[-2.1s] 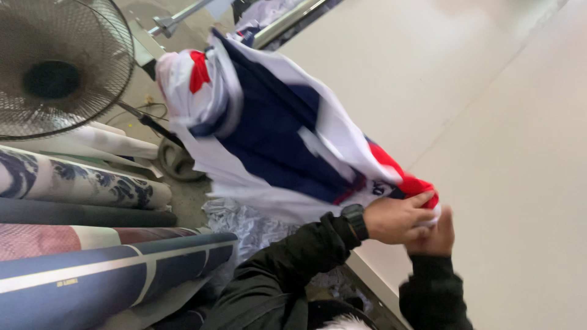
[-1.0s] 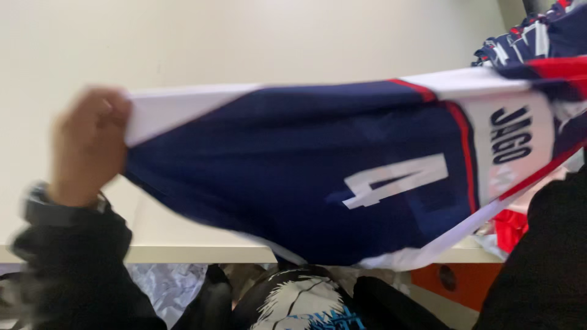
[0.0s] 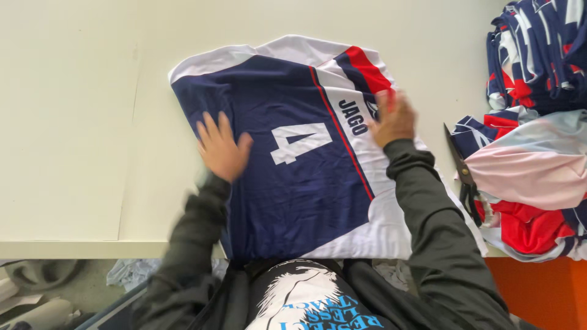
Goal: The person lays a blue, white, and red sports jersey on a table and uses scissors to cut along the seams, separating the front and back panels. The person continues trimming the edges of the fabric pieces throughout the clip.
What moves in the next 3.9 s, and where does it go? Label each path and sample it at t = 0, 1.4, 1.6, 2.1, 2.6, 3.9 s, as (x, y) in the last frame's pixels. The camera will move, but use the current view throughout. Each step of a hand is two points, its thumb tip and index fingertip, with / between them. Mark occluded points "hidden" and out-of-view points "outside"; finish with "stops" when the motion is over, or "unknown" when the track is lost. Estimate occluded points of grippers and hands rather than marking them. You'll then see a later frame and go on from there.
navy, white and red jersey fabric: (307, 156) (326, 142) (333, 143) (330, 146) (324, 154) (303, 156)
left hand: (248, 136)/(219, 113) (255, 124)/(262, 125) (281, 105)/(281, 103) (278, 97)/(276, 98) (288, 92)/(283, 88) (146, 167)/(156, 152)
right hand: (369, 124)/(384, 96) (290, 143)/(297, 137) (283, 134)/(289, 134) (284, 122)/(297, 120) (306, 103)/(308, 110) (422, 183)/(412, 155)

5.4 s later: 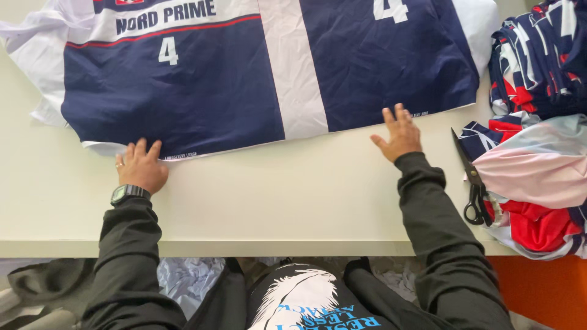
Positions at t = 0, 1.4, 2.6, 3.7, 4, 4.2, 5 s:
navy, white and red jersey fabric: (275, 60) (256, 82) (257, 101) (262, 124) stops
large black-handled scissors: (472, 174) (479, 164) (374, 233) (318, 233) (315, 229) (312, 227) (305, 223)
left hand: (158, 164)/(155, 137) (123, 171)/(81, 176) (345, 195)/(340, 172) (287, 164)/(278, 147) stops
right hand: (375, 136)/(389, 109) (464, 204)/(478, 198) (374, 247)/(372, 252) (338, 245)/(342, 256) (336, 239)/(340, 250) (334, 237)/(339, 249) (331, 240)/(337, 251)

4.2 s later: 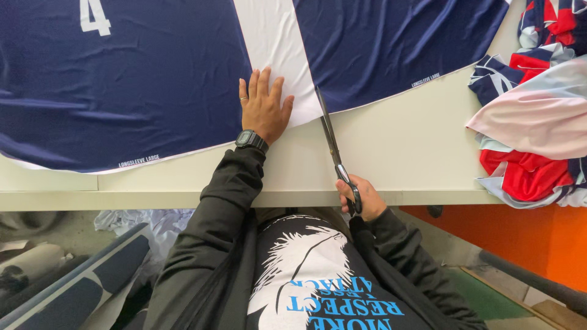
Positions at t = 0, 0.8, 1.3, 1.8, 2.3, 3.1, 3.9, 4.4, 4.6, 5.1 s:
navy, white and red jersey fabric: (266, 48) (265, 50) (263, 46) (263, 44) (262, 45) (261, 46) (258, 42) (257, 36) stops
large black-handled scissors: (338, 160) (335, 157) (332, 163) (327, 146) (325, 141) (325, 141) (316, 117) (315, 108) (312, 94) (310, 95)
left hand: (290, 98)/(280, 77) (289, 98)/(279, 78) (292, 99)/(275, 72) (292, 93)/(266, 64) stops
right hand: (339, 180)/(340, 192) (335, 182)/(339, 193) (330, 187)/(337, 197) (327, 166)/(331, 181) (323, 161)/(329, 175) (322, 165)/(331, 176) (315, 135)/(322, 153) (314, 125)/(320, 143) (311, 109)/(319, 128) (305, 115)/(316, 129)

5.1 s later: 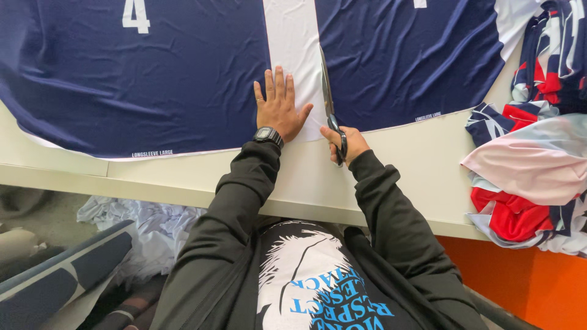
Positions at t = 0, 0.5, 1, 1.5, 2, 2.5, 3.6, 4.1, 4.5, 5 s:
navy, white and red jersey fabric: (289, 48) (288, 45) (289, 43) (287, 37) (286, 32) (286, 33) (285, 26) (283, 15) (284, 12) (285, 9)
large black-handled scissors: (330, 108) (330, 91) (328, 86) (327, 75) (325, 67) (325, 68) (323, 51) (323, 33) (321, 30) (321, 23)
right hand: (323, 126)/(331, 141) (328, 102)/(331, 124) (324, 99)/(329, 119) (324, 85)/(328, 108) (321, 78)/(327, 100) (318, 82)/(326, 99) (315, 64)/(325, 81) (319, 42)/(323, 67) (316, 38)/(322, 63) (316, 31)/(322, 56)

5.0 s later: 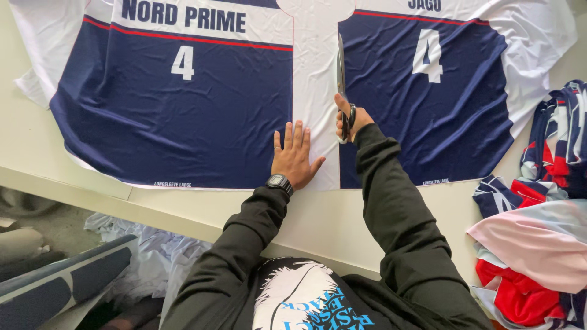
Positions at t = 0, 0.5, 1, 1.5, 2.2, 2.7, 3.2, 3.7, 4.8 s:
navy, white and red jersey fabric: (312, 75) (310, 70) (311, 69) (310, 66) (310, 66) (304, 69) (302, 109) (308, 104) (286, 86)
large black-handled scissors: (342, 89) (342, 76) (341, 75) (341, 63) (341, 64) (354, 122) (411, 233) (453, 225) outside
left hand: (322, 158)/(306, 128) (321, 156)/(305, 126) (321, 155)/(305, 126) (320, 156)/(304, 126) (320, 156)/(304, 126) (313, 159)/(303, 133) (304, 212)/(300, 209) (219, 71)/(203, 46) (230, 105)/(203, 66)
right hand: (337, 95)/(340, 115) (334, 82)/(338, 103) (334, 81)/(338, 101) (335, 67)/(338, 89) (332, 69)/(338, 88) (340, 156)/(359, 154) (396, 250)/(418, 244) (422, 235)/(448, 244) (363, 37)/(383, 19)

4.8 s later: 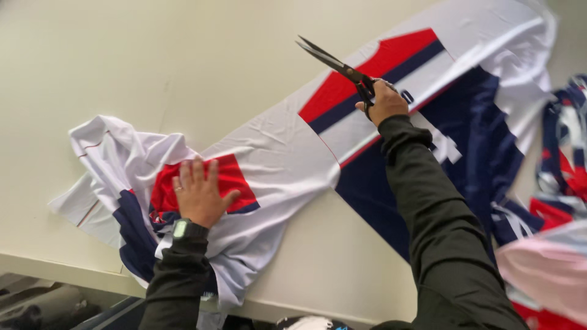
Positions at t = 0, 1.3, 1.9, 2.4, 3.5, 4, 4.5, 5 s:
navy, white and red jersey fabric: (289, 165) (317, 213) (310, 217) (289, 211) stops
large black-handled scissors: (350, 73) (486, 280) (472, 281) (313, 315) (305, 272) (305, 272) (309, 275) (313, 278)
left hand: (236, 193)/(209, 162) (273, 244)/(254, 207) (292, 269)/(272, 226) (291, 239)/(277, 198) (292, 234)/(279, 190) stops
right hand: (359, 105)/(375, 87) (465, 298)/(501, 301) (437, 313)/(459, 310) outside (297, 290)/(289, 302) (295, 290)/(290, 303) (300, 290)/(297, 307) (303, 295)/(304, 312)

